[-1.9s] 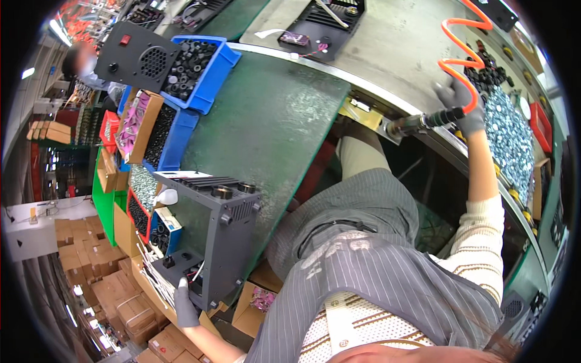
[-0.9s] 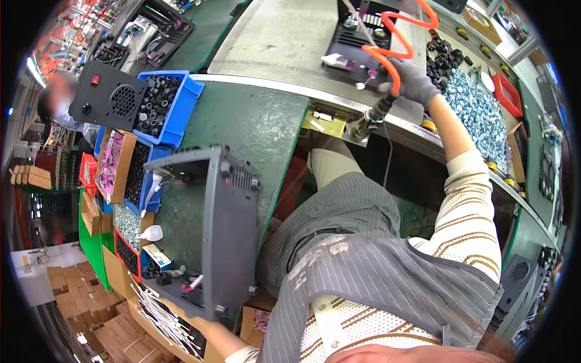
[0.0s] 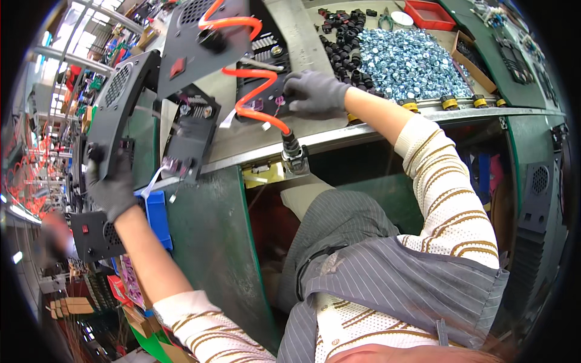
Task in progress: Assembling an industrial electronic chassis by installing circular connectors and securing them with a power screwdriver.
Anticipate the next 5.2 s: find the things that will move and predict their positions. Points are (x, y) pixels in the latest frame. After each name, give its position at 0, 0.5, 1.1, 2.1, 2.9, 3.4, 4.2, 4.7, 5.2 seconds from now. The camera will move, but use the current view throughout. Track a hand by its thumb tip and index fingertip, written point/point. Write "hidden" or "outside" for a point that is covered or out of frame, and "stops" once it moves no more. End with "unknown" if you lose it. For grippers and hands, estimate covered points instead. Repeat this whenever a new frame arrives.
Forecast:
black front panel with ribbon cables: (263, 77) (220, 101) stops
black circular connector: hidden (333, 39) (295, 73) (274, 110) stops
pair of red and black rocker switches: hidden hidden hidden (314, 25) (292, 86) (294, 91) stops
green conveyor pallet: (499, 64) (499, 64) (499, 64) (499, 64) (499, 64) (499, 64) (499, 64) (493, 68) (470, 61)
black vented panel with brass terminals: hidden hidden hidden hidden hidden hidden (492, 53) (492, 53) (466, 44)
black vented panel with brass terminals: hidden hidden hidden hidden hidden hidden (509, 56) (509, 56) (491, 49)
left hand: (94, 162)/(96, 146) (134, 144)/(144, 130) (205, 181)/(195, 179) (204, 185)/(199, 175) (203, 177)/(201, 169) (200, 178)/(199, 171) (195, 179)/(195, 173) stops
right hand: (296, 108)/(292, 91) (351, 50)/(334, 36) (310, 80)/(305, 73) (316, 31)/(312, 22) (298, 87)/(296, 67) (381, 60)/(378, 47) (403, 61)/(403, 60) (462, 56)/(467, 58) (430, 64)/(441, 69)

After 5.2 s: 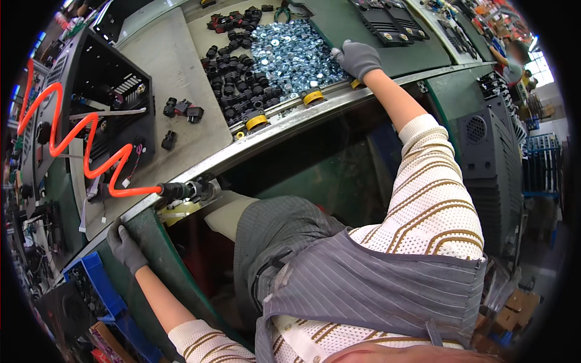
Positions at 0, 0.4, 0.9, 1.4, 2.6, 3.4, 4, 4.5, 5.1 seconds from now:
green conveyor pallet: (381, 36) (329, 48) (293, 66) stops
black vented panel with brass terminals: (377, 20) (329, 27) (243, 65) stops
black vented panel with brass terminals: (406, 20) (369, 21) (342, 21) (330, 36) hidden hidden (301, 33) (306, 41) (306, 41)
purple sleeved metal busbar: hidden hidden hidden hidden hidden (107, 345) (96, 345) (247, 160) (264, 69)
purple sleeved metal busbar: hidden hidden hidden hidden hidden (103, 347) (86, 352) (230, 129) (256, 52)
left hand: (121, 227)/(119, 220) (124, 227)/(122, 219) (126, 228)/(123, 221) (127, 228)/(124, 221) outside (108, 344)/(104, 350) (94, 346)/(95, 338) (246, 147)/(258, 139) (266, 68)/(271, 67)
right hand: (337, 47)/(350, 51) (275, 69)/(283, 65) (254, 44)/(264, 43) (316, 55)/(323, 52) (312, 37)/(317, 35) (310, 36)/(318, 35) (312, 43)/(317, 32) (332, 49)/(322, 56) (305, 72)/(295, 62)

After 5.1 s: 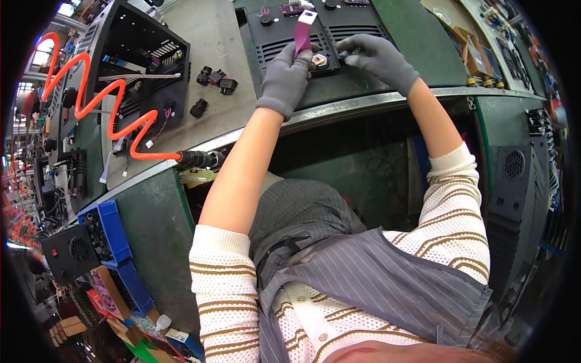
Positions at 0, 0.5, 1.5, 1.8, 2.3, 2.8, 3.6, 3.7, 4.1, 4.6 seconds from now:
purple sleeved metal busbar: (307, 50) (308, 47) (300, 40) (300, 41) (304, 37) stops
purple sleeved metal busbar: (302, 32) (298, 27) (262, 42) (260, 86) (314, 111) (309, 126) (312, 129) (315, 126) (401, 22) (380, 23)
silver flange bolt: (343, 55) (335, 56) (317, 59) (315, 59) (322, 58) stops
silver flange bolt: hidden hidden hidden hidden hidden (328, 126) (320, 138) (321, 134) (397, 38) (383, 45)
left hand: (310, 49)/(316, 49) (303, 41)/(302, 39) (269, 51)/(264, 50) (252, 101)/(255, 97) (301, 107)/(295, 103) (304, 117)/(297, 113) (313, 116)/(306, 109) (314, 114)/(309, 104) (292, 129)/(285, 110) (277, 150)/(274, 132)
right hand: (351, 60)/(343, 48) (330, 58)/(317, 51) (319, 43)/(335, 36) (327, 54)/(334, 49) (385, 89)/(376, 81) (346, 130)/(332, 120) (333, 148)/(321, 135) (337, 144)/(324, 130) (401, 44)/(399, 32) (393, 49)/(390, 37)

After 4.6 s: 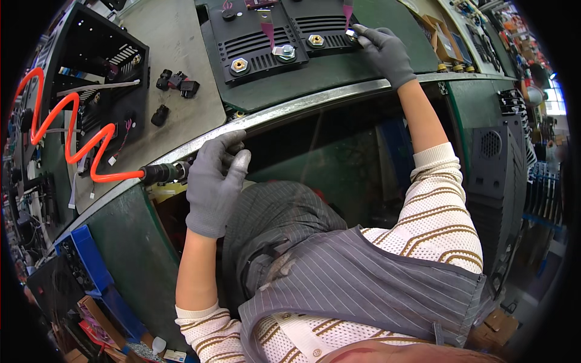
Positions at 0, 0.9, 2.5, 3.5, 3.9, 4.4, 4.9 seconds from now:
purple sleeved metal busbar: (348, 13) (357, 13) (384, 23) (376, 24) (368, 15) (371, 23) (371, 23)
silver flange bolt: (351, 34) (356, 34) (365, 36) (363, 36) (363, 36) (356, 36) (356, 36)
pneumatic screwdriver with orange coiled hose: (166, 172) (166, 172) (166, 172) (166, 172) (166, 172) (166, 172) (195, 133)
left hand: (247, 154)/(241, 135) (142, 218)/(133, 205) (139, 227)/(128, 217) (140, 225)/(131, 215) (140, 224)/(132, 213) (174, 182)/(158, 156) (167, 178)/(160, 106)
right hand: (362, 38)/(358, 26) (364, 31)/(365, 26) (373, 34)/(385, 37) (370, 33)/(381, 33) (369, 35)/(373, 36) (262, 149)/(254, 130) (208, 204)/(187, 172)

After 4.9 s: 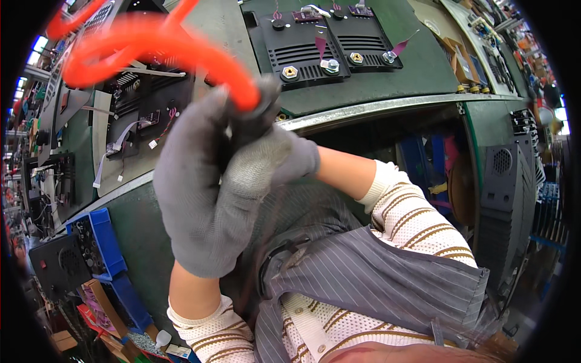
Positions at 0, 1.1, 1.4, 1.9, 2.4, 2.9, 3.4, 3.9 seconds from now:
pneumatic screwdriver with orange coiled hose: (252, 123) (353, 30) (350, 36) hidden hidden hidden hidden (352, 35)
left hand: (248, 146)/(242, 91) (173, 181)/(160, 166) stops
right hand: (247, 191)/(231, 160) outside outside outside outside outside outside outside

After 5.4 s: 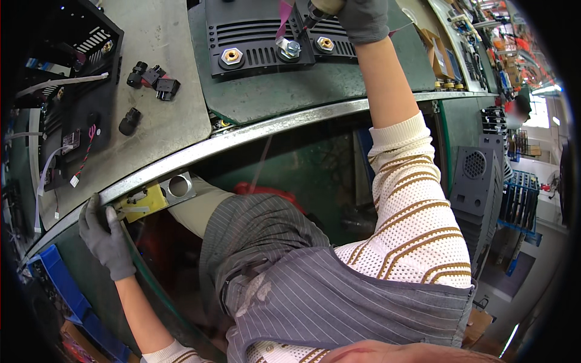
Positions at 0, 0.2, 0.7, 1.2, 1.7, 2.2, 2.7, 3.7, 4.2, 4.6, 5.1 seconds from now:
pneumatic screwdriver with orange coiled hose: (322, 8) (310, 5) (299, 55) (124, 189) (139, 229) (138, 197) stops
bare dark metal chassis with fan grille: hidden hidden hidden (473, 192) (473, 192) (473, 192) (476, 169) (473, 151) (466, 136) (489, 105) (122, 333)
left hand: (109, 208)/(95, 196) (108, 211)/(94, 198) (113, 203)/(98, 191) (114, 202)/(100, 190) (113, 201)/(98, 191) (115, 201)/(87, 183) (110, 200)/(83, 178) (114, 202)/(85, 180) (116, 195)/(88, 178) (128, 204)/(97, 189) outside/(101, 341)
right hand: outside outside (244, 121)/(220, 61) (143, 216)/(131, 194) (163, 217)/(143, 203) (315, 90)/(319, 69) (477, 146)/(491, 149) (483, 128)/(489, 139) (477, 119)/(477, 122) (505, 111)/(505, 92) (202, 361)/(160, 340)

